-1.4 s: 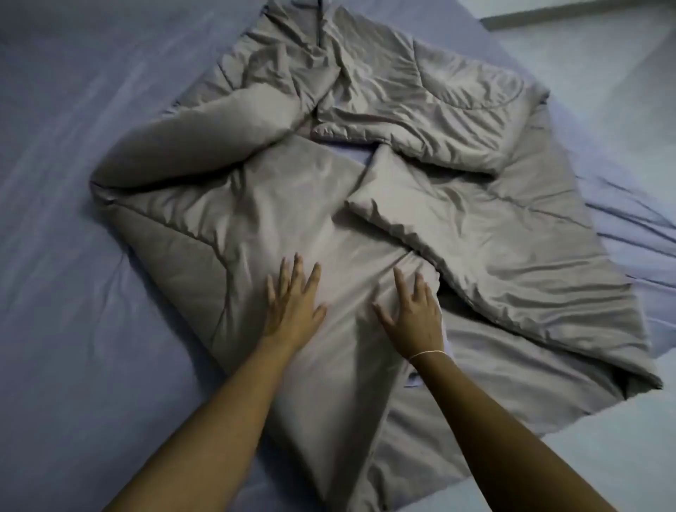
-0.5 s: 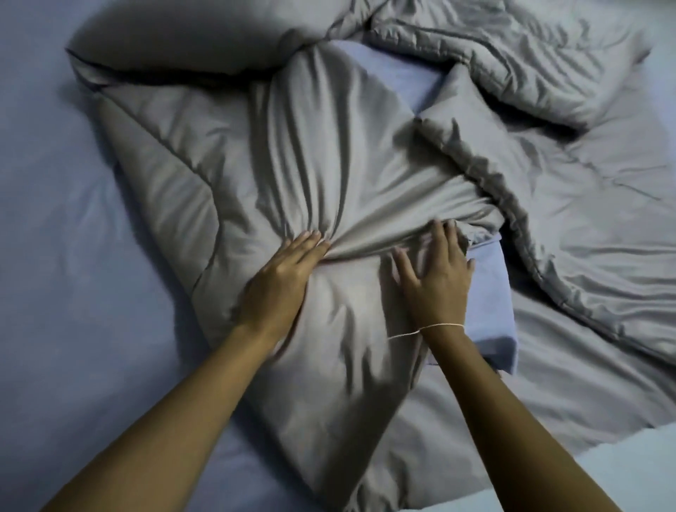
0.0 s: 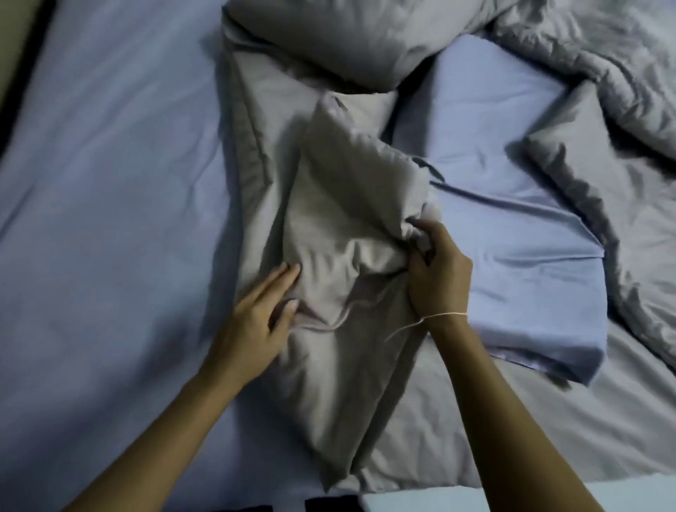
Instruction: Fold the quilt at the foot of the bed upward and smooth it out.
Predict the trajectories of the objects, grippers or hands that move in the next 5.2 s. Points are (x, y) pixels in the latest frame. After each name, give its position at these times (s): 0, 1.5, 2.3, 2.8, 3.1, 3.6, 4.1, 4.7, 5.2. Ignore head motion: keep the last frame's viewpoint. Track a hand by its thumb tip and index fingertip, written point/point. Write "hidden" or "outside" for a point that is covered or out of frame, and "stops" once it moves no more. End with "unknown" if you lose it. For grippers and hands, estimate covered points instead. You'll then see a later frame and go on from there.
grey satin quilt: (380, 243) (149, 336) (99, 311) (95, 309) (138, 333) (141, 322) (127, 335) (188, 328) (365, 200)
left hand: (294, 298)/(299, 266) (43, 428)/(35, 405) (4, 424)/outside outside outside outside outside outside (47, 461)/(7, 422)
right hand: (418, 245)/(414, 223) (64, 241)/(162, 220) (11, 334)/(18, 287) (82, 365)/(100, 319) outside (85, 454)/(74, 408) (115, 439)/(100, 404) outside/(108, 491) (206, 480)/(184, 425)

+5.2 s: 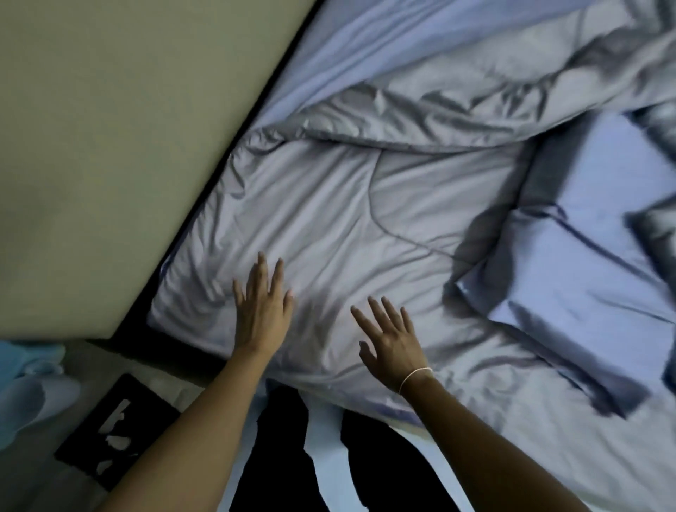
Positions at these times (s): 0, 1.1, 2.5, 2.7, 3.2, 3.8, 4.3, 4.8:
grey satin quilt: (433, 232) (433, 232) (433, 232) (433, 232) (671, 310) outside outside outside
left hand: (290, 293)/(277, 264) (608, 339)/(625, 303) outside outside outside outside outside outside
right hand: (364, 345)/(357, 309) outside outside outside outside outside outside outside

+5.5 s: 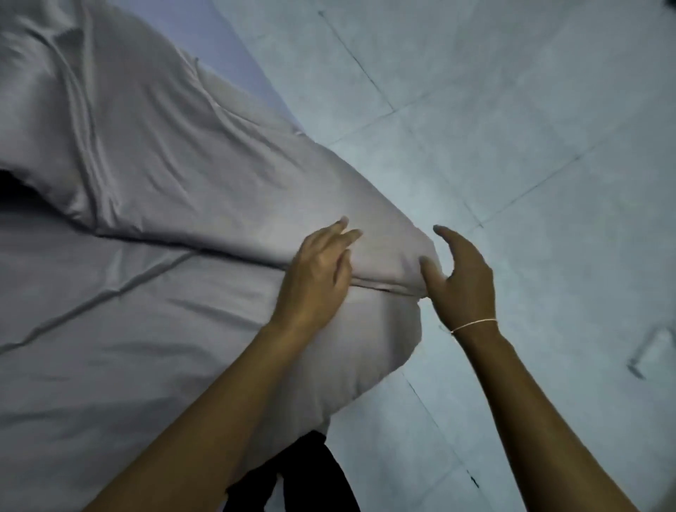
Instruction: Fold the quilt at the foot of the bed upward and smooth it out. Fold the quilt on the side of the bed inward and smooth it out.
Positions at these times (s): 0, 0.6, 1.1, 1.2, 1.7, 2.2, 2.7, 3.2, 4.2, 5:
grey satin quilt: (180, 253) (169, 237) (173, 179) (171, 164) (197, 194) (219, 194) outside stops
left hand: (344, 252)/(357, 229) (254, 220)/(225, 199) (343, 67)/(328, 34) (323, 121)/(312, 85) (297, 229)/(290, 199) (306, 236)/(289, 213) (399, 166)/(360, 132) (314, 25)/(274, 9) outside outside
right hand: (425, 257)/(435, 231) (329, 256)/(326, 234) (419, 150)/(438, 128) (383, 176)/(406, 155) (345, 236)/(369, 220) (350, 252)/(367, 228) (498, 203)/(484, 157) outside outside outside

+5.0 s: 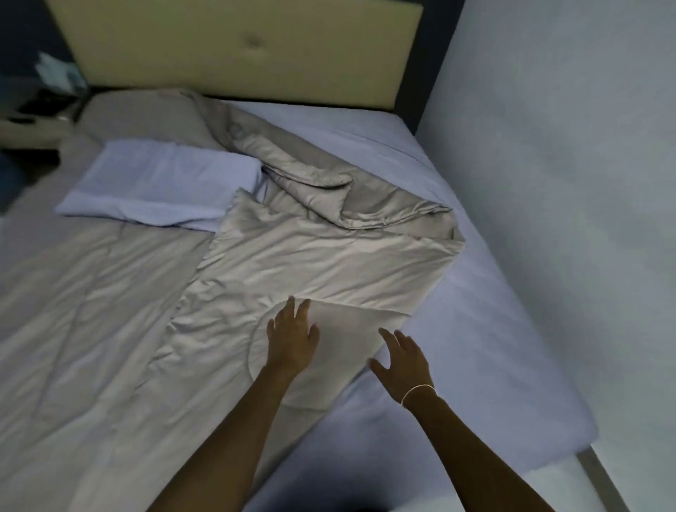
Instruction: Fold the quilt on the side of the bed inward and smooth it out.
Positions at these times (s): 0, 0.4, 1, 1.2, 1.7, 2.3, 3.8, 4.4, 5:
grey satin quilt: (201, 285) (201, 285) (266, 310) (264, 308) (267, 326) (265, 339) (426, 377) (411, 366) (438, 362)
left hand: (314, 326)/(305, 300) (278, 305)/(255, 287) (272, 303)/(251, 290) (270, 304)/(257, 297) (320, 353)/(314, 348) (305, 352)/(300, 347) outside (503, 436)/(486, 407) (526, 422)/(515, 408)
right hand: (369, 358)/(382, 328) (331, 300)/(331, 273) (295, 285)/(298, 264) (298, 286)/(299, 267) (351, 329)/(348, 320) (305, 339)/(298, 306) (590, 494)/(583, 476) (543, 423)/(545, 410) (592, 411)/(583, 402)

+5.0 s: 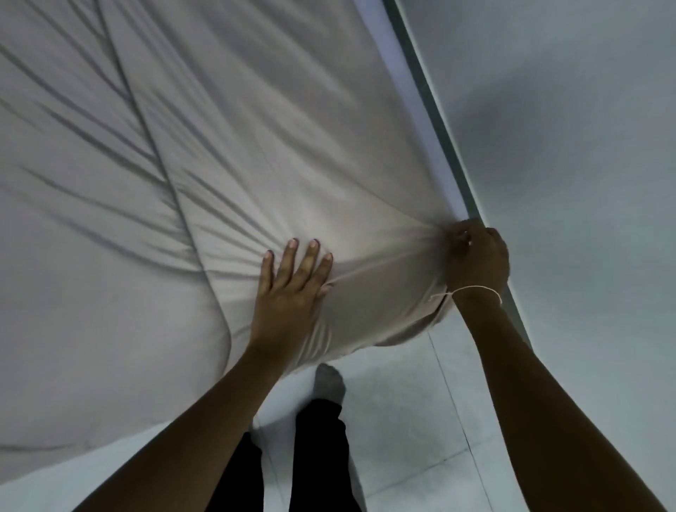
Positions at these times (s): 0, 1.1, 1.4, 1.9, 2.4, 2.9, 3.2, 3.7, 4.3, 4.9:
grey satin quilt: (201, 190) (253, 189) (257, 193) (236, 203) (129, 172) outside stops
left hand: (323, 282)/(321, 257) (346, 255)/(333, 213) (339, 252)/(324, 210) (288, 238)/(263, 202) (288, 280)/(267, 249) (206, 276)/(157, 147) (365, 47)/outside outside outside outside
right hand: (465, 245)/(454, 231) (469, 287)/(471, 282) (372, 256)/(375, 221) (365, 255)/(374, 217) (381, 263)/(407, 230) (487, 238)/(521, 146) (657, 83)/outside outside outside outside

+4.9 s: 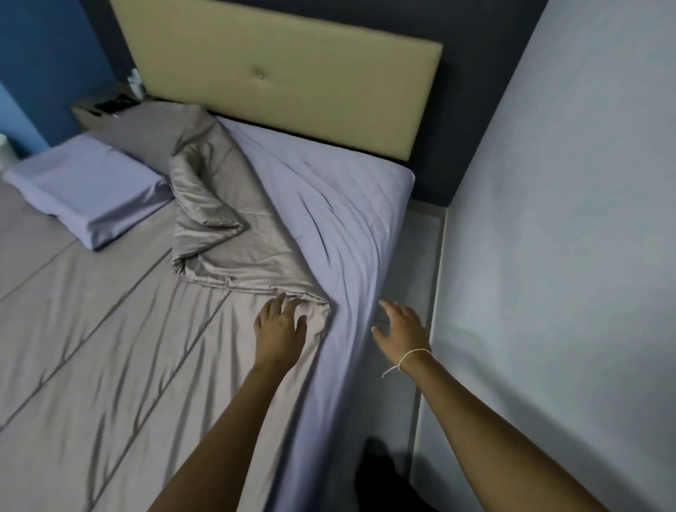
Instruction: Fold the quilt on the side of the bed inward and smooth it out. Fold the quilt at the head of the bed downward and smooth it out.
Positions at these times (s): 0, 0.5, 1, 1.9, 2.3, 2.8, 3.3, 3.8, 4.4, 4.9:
grey satin quilt: (137, 317) (137, 317) (137, 317) (137, 317) (176, 329) (197, 296) (266, 215) (293, 193) (316, 203) (326, 204)
left hand: (301, 319)/(297, 302) (289, 254)/(279, 245) (296, 209)/(283, 207) (275, 210)/(260, 216) (255, 249)/(235, 259) (284, 226)/(278, 234) (331, 175)/(318, 176) (361, 179)/(348, 180) (388, 181)/(377, 176) (396, 179)/(394, 180)
right hand: (374, 328)/(383, 302) (363, 230)/(362, 213) (343, 188)/(334, 176) (277, 194)/(260, 188) (240, 243)/(218, 233) (283, 208)/(273, 215) (378, 165)/(367, 167) (382, 150)/(385, 138) (389, 161)/(388, 159) (407, 163)/(403, 162)

